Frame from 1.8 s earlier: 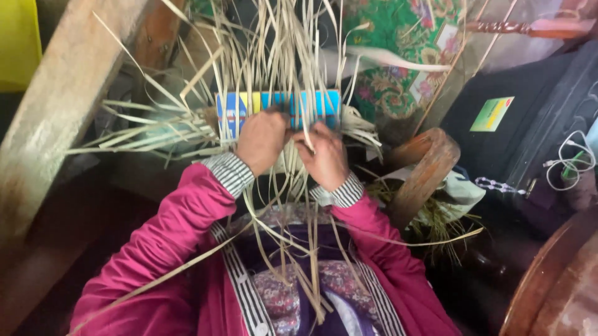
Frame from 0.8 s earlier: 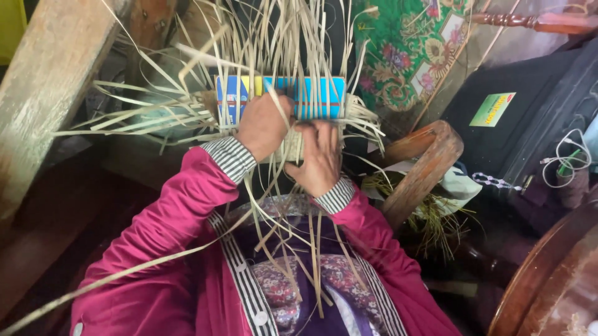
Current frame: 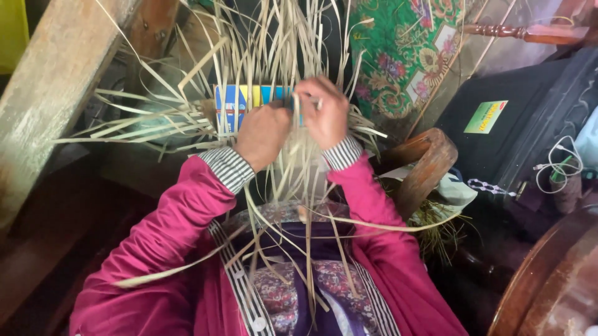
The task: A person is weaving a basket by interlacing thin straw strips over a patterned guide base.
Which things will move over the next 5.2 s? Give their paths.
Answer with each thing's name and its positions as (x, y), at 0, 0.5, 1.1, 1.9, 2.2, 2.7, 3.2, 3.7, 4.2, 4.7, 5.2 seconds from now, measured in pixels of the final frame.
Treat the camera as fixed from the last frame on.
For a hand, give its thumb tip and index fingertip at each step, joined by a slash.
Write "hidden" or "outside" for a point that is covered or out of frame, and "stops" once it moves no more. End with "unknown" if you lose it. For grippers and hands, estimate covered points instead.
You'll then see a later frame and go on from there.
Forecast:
partly woven straw basket on blue patterned guide box: (278, 124) (278, 123) (279, 125) (278, 123) (278, 122) (279, 124) (280, 121) (283, 123) (282, 126) (291, 124) (309, 110)
left hand: (285, 128)/(285, 127) (280, 122)/(289, 126) (286, 125)/(289, 126) (296, 141)/(297, 127) (296, 126)/(299, 123) (301, 128)/(297, 121) (301, 128)/(299, 117) (292, 208)/(295, 207) (223, 132)/(220, 133) (298, 151)/(307, 137) (318, 137)/(330, 117)

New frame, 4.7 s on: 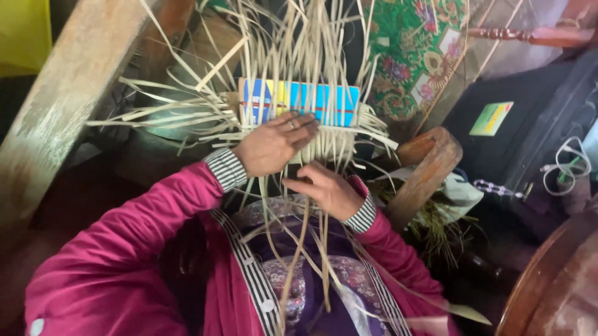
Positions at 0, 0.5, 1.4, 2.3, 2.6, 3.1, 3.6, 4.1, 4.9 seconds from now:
partly woven straw basket on blue patterned guide box: (297, 122) (315, 110) (311, 111) stops
left hand: (304, 148)/(313, 135) (324, 136)/(335, 117) (260, 130)/(263, 117) (251, 132)/(254, 127) (260, 129)/(262, 119) (263, 122)/(258, 111) (267, 123)/(260, 115) (261, 124)/(259, 106) (250, 128)/(255, 119)
right hand: (301, 183)/(295, 177) (346, 199)/(332, 192) (262, 72)/(272, 55) (264, 91)/(265, 86) (266, 91)/(268, 90) (258, 99)/(255, 102) (263, 108)/(255, 104) (271, 111)/(262, 108) (255, 108)/(252, 105)

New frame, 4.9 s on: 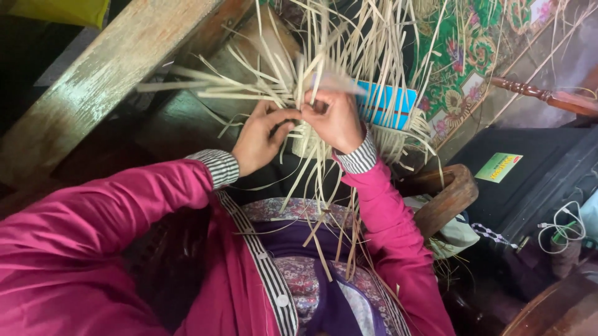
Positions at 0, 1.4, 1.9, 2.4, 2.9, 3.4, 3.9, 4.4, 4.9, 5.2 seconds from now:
left hand: (291, 124)/(299, 117) (311, 119)/(310, 117) (309, 123)/(318, 84) (309, 121)/(302, 103) (308, 117)/(307, 110) (312, 113)/(306, 107) (313, 121)/(318, 107) (314, 118)/(319, 114) (316, 119)/(316, 112) (319, 121)/(323, 112)
right hand: (302, 106)/(301, 103) (322, 102)/(316, 105) (363, 81)/(356, 77) (311, 94)/(316, 74) (319, 129)/(319, 127) (322, 135)/(318, 120) (322, 106)/(323, 100) (319, 157)/(310, 163) (308, 210)/(299, 223) (375, 122)/(375, 122)

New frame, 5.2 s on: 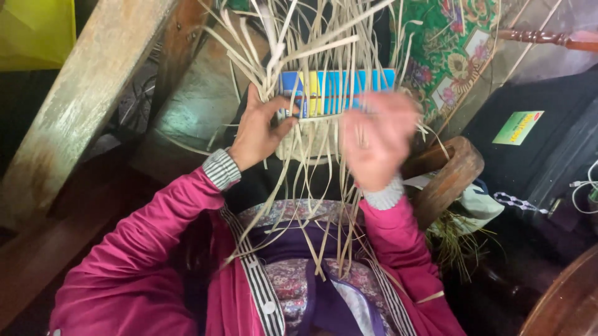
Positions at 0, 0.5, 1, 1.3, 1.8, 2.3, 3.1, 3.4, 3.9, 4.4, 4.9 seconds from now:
left hand: (293, 120)/(294, 110) (293, 121)/(294, 114) (294, 125)/(291, 120) (295, 122)/(297, 109) (296, 120)/(293, 104) (295, 120)/(299, 102) (297, 117)/(290, 110) (299, 119)/(298, 92) (297, 121)/(305, 97) (295, 121)/(303, 96) (301, 125)/(300, 90)
right hand: (342, 112)/(341, 113) (305, 142)/(295, 136) (306, 79)/(301, 73) (311, 95)/(306, 89) (308, 108)/(299, 105) (309, 97)/(309, 84) (281, 186)/(279, 188) (300, 150)/(306, 131) (284, 160)/(288, 158) (302, 124)/(305, 121) (313, 78)/(316, 75)

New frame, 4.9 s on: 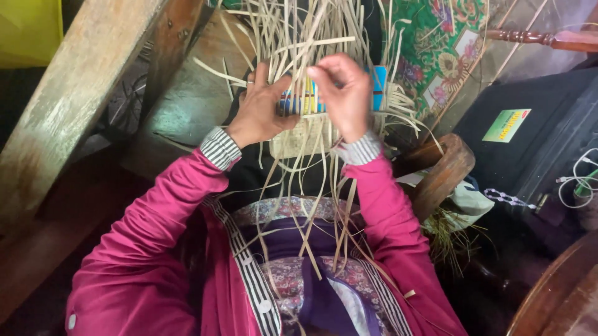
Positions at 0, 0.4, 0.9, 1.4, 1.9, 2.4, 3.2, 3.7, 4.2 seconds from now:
left hand: (296, 122)/(294, 86) (298, 115)/(296, 110) (296, 119)/(295, 112) (297, 119)/(295, 114) (293, 124)/(296, 108) (299, 122)/(297, 116) (293, 122)/(300, 110) (299, 119)/(296, 114) (299, 120)/(297, 107)
right hand: (307, 73)/(310, 71) (304, 116)/(304, 115) (315, 133)/(309, 126) (312, 117)/(306, 124) (325, 75)/(328, 75) (312, 115)/(310, 111) (309, 117)/(309, 119) (303, 115)/(306, 115) (289, 80)/(295, 80)

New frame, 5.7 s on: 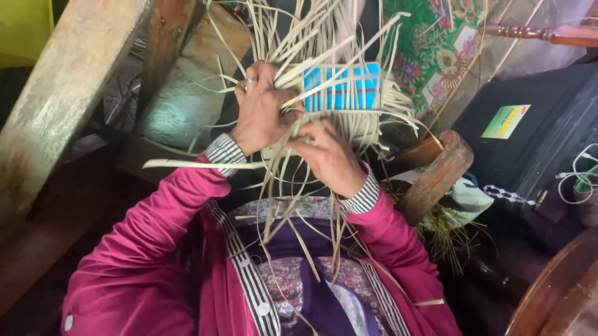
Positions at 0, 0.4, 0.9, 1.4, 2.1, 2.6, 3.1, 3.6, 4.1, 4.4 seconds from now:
left hand: (299, 113)/(297, 101) (295, 114)/(292, 107) (300, 118)/(291, 108) (297, 113)/(291, 101) (303, 120)/(298, 108) (299, 115)/(299, 100) (297, 120)/(302, 117) (301, 112)/(303, 108) (306, 122)/(311, 120) (311, 119)/(312, 117)
right hand: (296, 151)/(290, 144) (298, 147)/(295, 149) (312, 91)/(305, 79) (293, 82)/(300, 77) (319, 139)/(309, 122) (321, 95)/(316, 87) (315, 121)/(319, 116) (318, 104)/(317, 93) (324, 136)/(335, 120) (329, 111)/(328, 107)

